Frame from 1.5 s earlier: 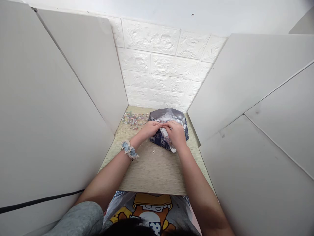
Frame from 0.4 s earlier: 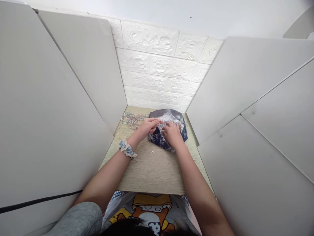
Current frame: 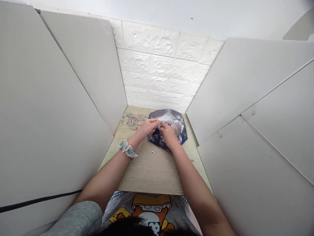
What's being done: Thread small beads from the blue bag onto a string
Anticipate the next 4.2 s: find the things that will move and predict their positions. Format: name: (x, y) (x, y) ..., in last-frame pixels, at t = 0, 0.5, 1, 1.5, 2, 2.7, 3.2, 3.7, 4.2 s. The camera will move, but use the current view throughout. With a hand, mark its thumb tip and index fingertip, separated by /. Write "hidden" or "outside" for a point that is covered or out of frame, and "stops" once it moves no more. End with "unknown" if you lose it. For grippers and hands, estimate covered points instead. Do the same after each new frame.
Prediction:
left hand: (161, 121)/(162, 125) (160, 122)/(161, 126) (164, 123)/(164, 127) (164, 123)/(165, 126) (163, 123)/(164, 127) (163, 124)/(161, 132) (160, 125)/(161, 129) stops
right hand: (161, 133)/(157, 133) (166, 121)/(165, 124) (165, 122)/(164, 121) (165, 122)/(164, 122) (164, 123)/(163, 122) (162, 127)/(160, 128) (163, 126)/(161, 127) (164, 123)/(163, 122) (165, 127)/(173, 123)

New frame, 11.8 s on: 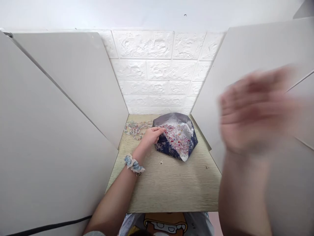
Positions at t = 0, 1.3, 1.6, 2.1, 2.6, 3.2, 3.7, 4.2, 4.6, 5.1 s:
right hand: (201, 109)/(192, 105) (169, 129)/(168, 131) (168, 129)/(167, 132) (167, 130)/(167, 132) (168, 131)/(167, 133) stops

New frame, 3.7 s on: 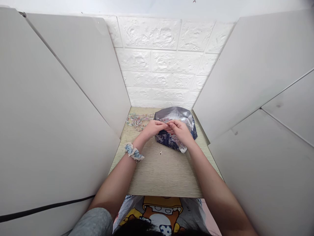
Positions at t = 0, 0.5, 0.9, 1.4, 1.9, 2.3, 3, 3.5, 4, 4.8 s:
thin beading string: (167, 124) (168, 124) (167, 124) (168, 122) (176, 120) (176, 118) (180, 110) (164, 113) (170, 121) (169, 121)
left hand: (169, 126)/(169, 129) (169, 125)/(169, 129) (169, 125)/(169, 129) (169, 122)/(170, 126) (168, 123)/(166, 127) (156, 119)/(155, 123) (147, 114)/(147, 118) (152, 114)/(154, 114) (171, 123)/(170, 129) (171, 123)/(168, 129)
right hand: (169, 123)/(167, 125) (169, 125)/(166, 126) (169, 126)/(166, 126) (170, 125)/(168, 127) (195, 113)/(194, 114) (213, 111)/(211, 114) (234, 96)/(240, 97) (179, 116)/(178, 119) (174, 121)/(173, 123) (172, 123)/(170, 124)

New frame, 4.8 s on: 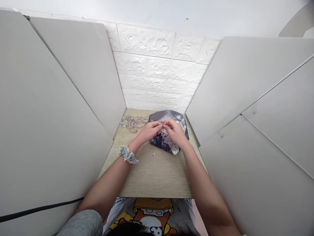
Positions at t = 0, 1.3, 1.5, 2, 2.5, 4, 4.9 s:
left hand: (164, 125)/(162, 131) (163, 125)/(163, 128) (164, 125)/(163, 127) (164, 125)/(163, 128) (163, 126)/(163, 129) (165, 126)/(164, 130) (159, 122)/(159, 126)
right hand: (165, 126)/(163, 127) (168, 124)/(166, 127) (165, 123)/(164, 123) (165, 123)/(163, 124) (164, 125)/(163, 124) (164, 127)/(163, 129) (169, 130)/(168, 134)

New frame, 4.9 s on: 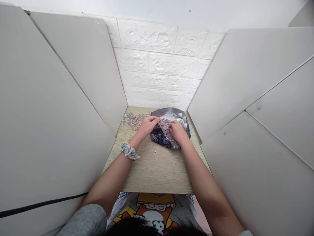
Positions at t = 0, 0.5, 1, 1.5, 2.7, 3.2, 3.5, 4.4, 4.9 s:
thin beading string: (159, 119) (163, 121) (164, 122) (163, 122) (163, 122) (163, 122) (165, 123) (162, 121) (162, 121)
left hand: (160, 119)/(160, 123) (165, 123)/(166, 126) (165, 123)/(166, 125) (165, 123)/(166, 126) (164, 123)/(162, 131) (165, 121)/(166, 128) (166, 125)/(166, 127) (164, 121)/(164, 124) (164, 122)/(164, 125)
right hand: (170, 128)/(169, 131) (166, 120)/(165, 122) (165, 120)/(165, 121) (165, 121)/(164, 121) (163, 123)/(164, 123) (165, 124)/(165, 126) (167, 122)/(167, 124) (173, 128)/(172, 129) (172, 127)/(171, 128)

